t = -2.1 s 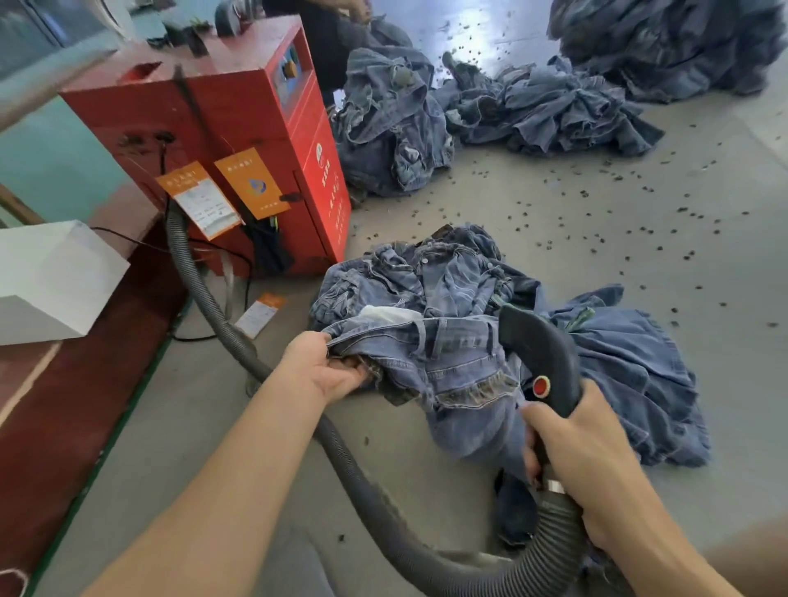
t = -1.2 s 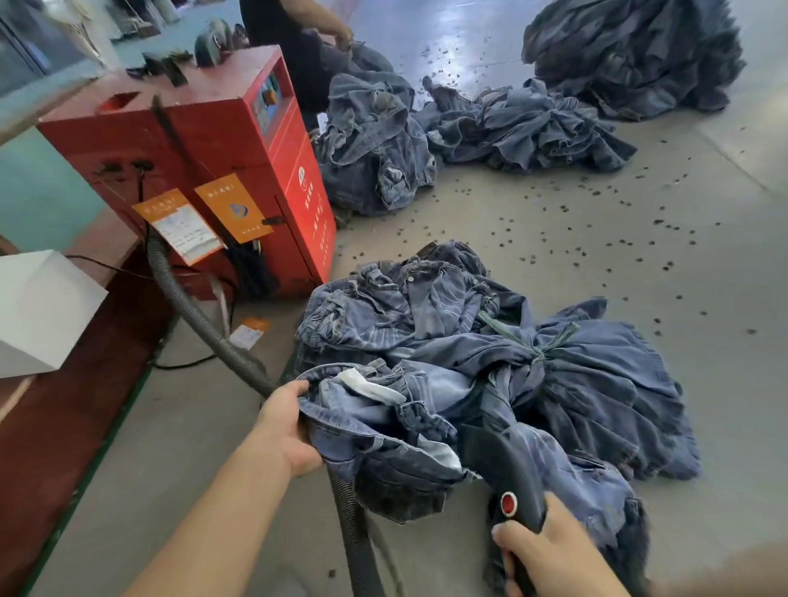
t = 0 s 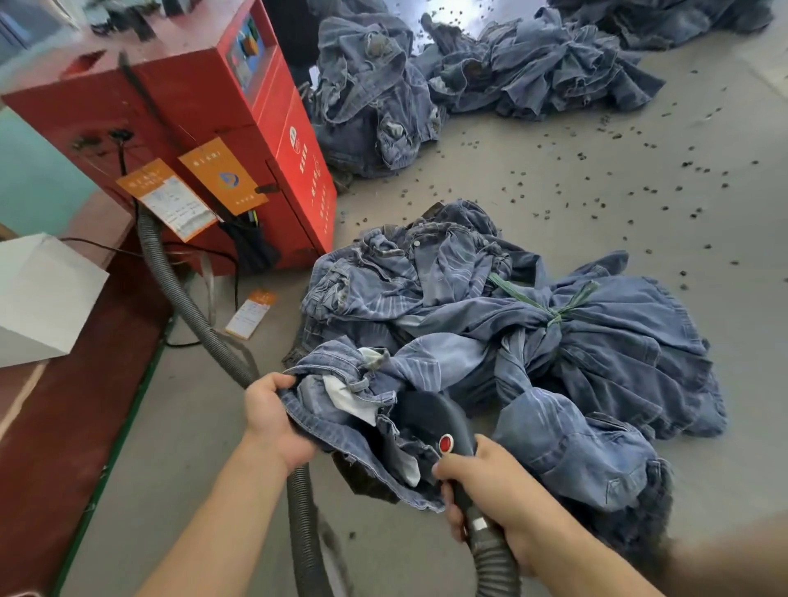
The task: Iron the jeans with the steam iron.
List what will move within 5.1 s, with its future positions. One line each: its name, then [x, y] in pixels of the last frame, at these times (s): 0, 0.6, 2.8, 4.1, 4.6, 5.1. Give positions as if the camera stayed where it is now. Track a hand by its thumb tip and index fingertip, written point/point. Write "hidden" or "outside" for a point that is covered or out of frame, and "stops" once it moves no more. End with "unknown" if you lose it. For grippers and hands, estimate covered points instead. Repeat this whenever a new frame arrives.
black steam iron handpiece with red button and hose: [447, 428] [498, 377] [496, 486] [474, 448] [508, 424] [452, 418]
blue denim jeans: [372, 406] [400, 451] [454, 531] [367, 456] [365, 456] [386, 461]
left hand: [302, 378]/[337, 368] [340, 455]/[357, 464] [389, 552]/[385, 562] [289, 457]/[329, 437] [291, 460]/[325, 438] [347, 479]/[352, 460]
right hand: [438, 482]/[448, 467] [476, 420]/[481, 420] [511, 546]/[515, 533] [453, 520]/[473, 502] [481, 472]/[485, 475] [442, 476]/[453, 478]

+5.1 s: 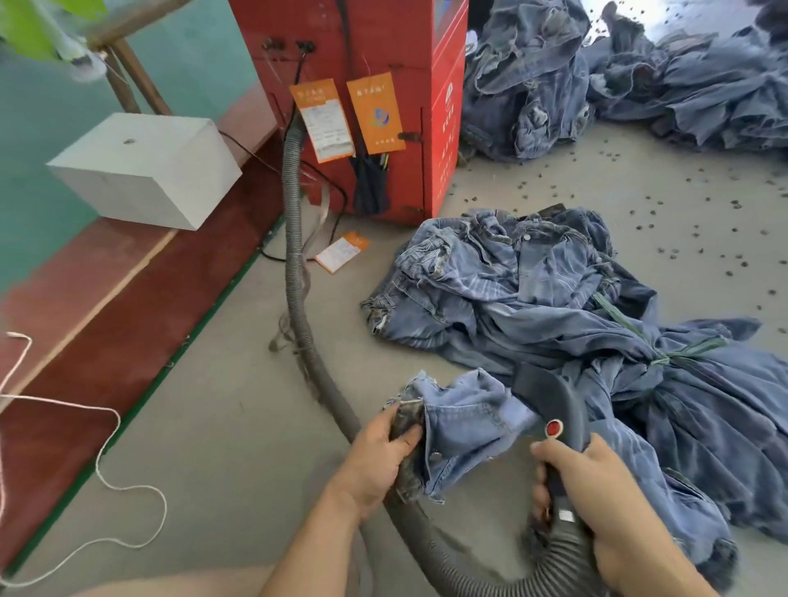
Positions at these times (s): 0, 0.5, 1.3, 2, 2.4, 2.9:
black steam iron handpiece with red button and hose: [561, 409] [547, 414] [556, 442] [581, 429] [550, 431] [551, 379]
blue denim jeans: [465, 425] [458, 416] [458, 446] [459, 445] [466, 452] [471, 444]
left hand: [424, 425]/[433, 411] [415, 416]/[433, 404] [412, 432]/[412, 410] [387, 425]/[401, 407] [427, 431]/[428, 396] [434, 429]/[440, 398]
right hand: [531, 457]/[547, 463] [523, 474]/[540, 465] [538, 505]/[554, 494] [546, 489]/[567, 485] [527, 493]/[546, 480] [532, 437]/[548, 430]

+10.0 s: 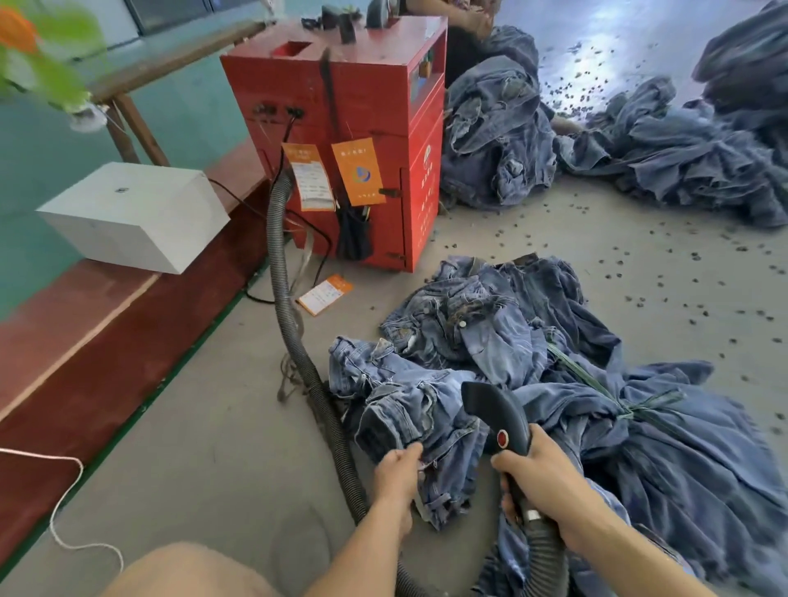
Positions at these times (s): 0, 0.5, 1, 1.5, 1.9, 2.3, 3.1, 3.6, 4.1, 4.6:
black steam iron handpiece with red button and hose: [505, 416] [501, 408] [456, 375] [450, 380] [466, 393] [472, 415] [480, 411] [467, 383] [476, 382] [473, 373]
blue denim jeans: [421, 425] [421, 418] [414, 422] [414, 423] [419, 414] [409, 401] [418, 416] [427, 413] [435, 418] [434, 411]
left hand: [423, 448]/[424, 464] [396, 405]/[383, 421] [394, 432]/[397, 433] [402, 407]/[416, 421] [423, 400]/[426, 414] [431, 417]/[437, 396] [434, 424]/[445, 398] [439, 437]/[452, 409] [408, 386]/[452, 402] [437, 429]/[445, 418]
right hand: [499, 466]/[506, 451] [491, 449]/[503, 447] [466, 414]/[467, 413] [450, 423]/[463, 415] [474, 438]/[480, 420] [478, 459]/[485, 441] [483, 452]/[496, 438] [477, 430]/[485, 414] [485, 433]/[488, 414] [481, 412]/[492, 400]

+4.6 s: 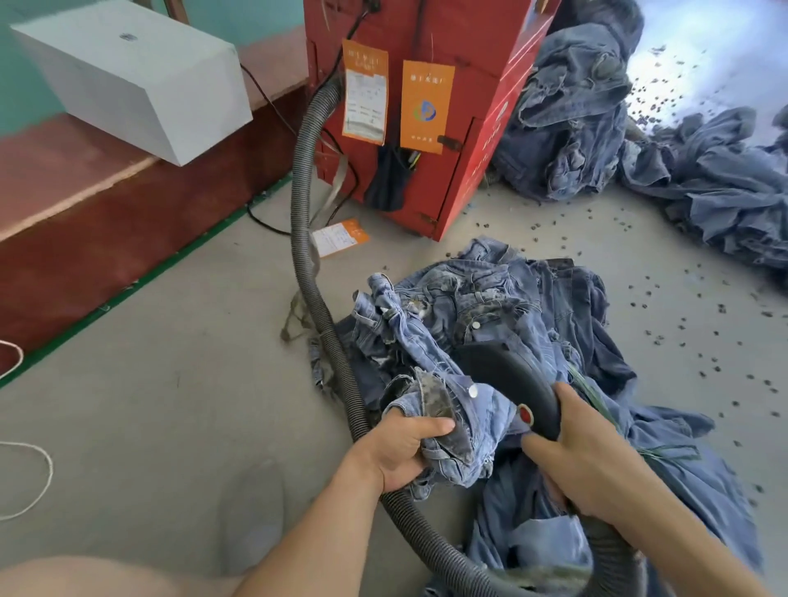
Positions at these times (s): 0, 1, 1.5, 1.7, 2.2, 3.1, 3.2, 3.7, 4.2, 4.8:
black steam iron handpiece with red button and hose: [522, 386] [498, 374] [519, 383] [505, 401] [501, 381] [560, 396] [571, 408] [526, 403] [558, 399] [518, 371]
left hand: [448, 429]/[459, 418] [425, 439]/[426, 432] [423, 434]/[421, 424] [422, 436]/[429, 410] [431, 460]/[452, 443] [438, 390]/[434, 391] [433, 387]/[434, 387] [436, 384]/[458, 390] [450, 395]/[465, 397] [450, 428]/[458, 409]
right hand: [520, 433]/[538, 424] [504, 428]/[510, 414] [523, 440]/[529, 425] [519, 457]/[523, 443] [504, 426]/[509, 413] [546, 451]/[556, 439] [561, 471]/[573, 454] [525, 451]/[541, 441] [556, 445]/[571, 433] [536, 425]/[534, 406]

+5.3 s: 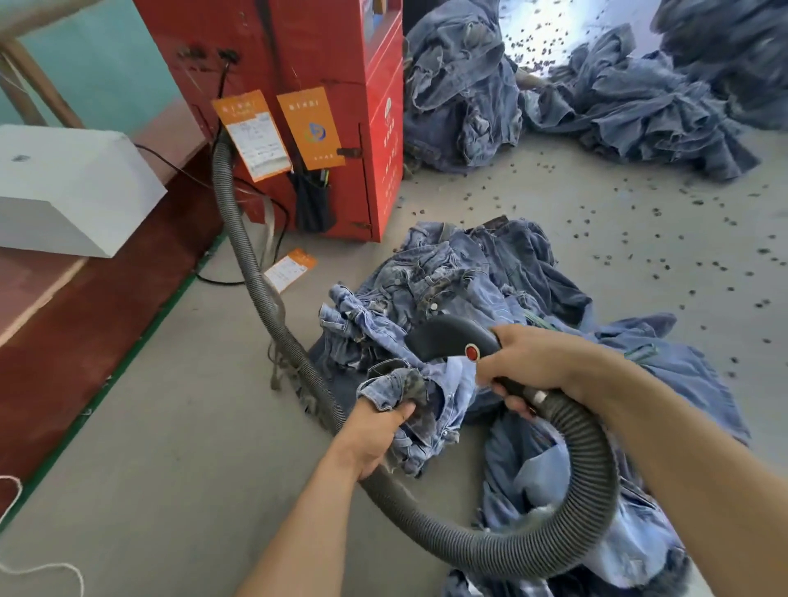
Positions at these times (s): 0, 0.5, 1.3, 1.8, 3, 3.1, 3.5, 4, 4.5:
black steam iron handpiece with red button and hose: [465, 336] [482, 387] [476, 372] [513, 355] [521, 363] [518, 364] [508, 328] [526, 342] [512, 366]
blue denim jeans: [425, 391] [404, 395] [418, 403] [407, 373] [408, 373] [410, 371] [422, 363] [428, 355] [418, 353]
left hand: [409, 406]/[413, 386] [389, 377]/[412, 373] [399, 380]/[423, 370] [454, 404]/[436, 365] [375, 334]/[409, 341] [371, 329]/[414, 333] [357, 324]/[416, 322] [405, 332]/[422, 294] [401, 312]/[422, 316]
right hand: [484, 381]/[486, 366] [507, 434]/[504, 416] [501, 419]/[497, 401] [529, 413]/[539, 393] [521, 418]/[528, 403] [520, 421]/[526, 404] [492, 364]/[505, 361] [519, 392]/[528, 378] [507, 420]/[515, 404]

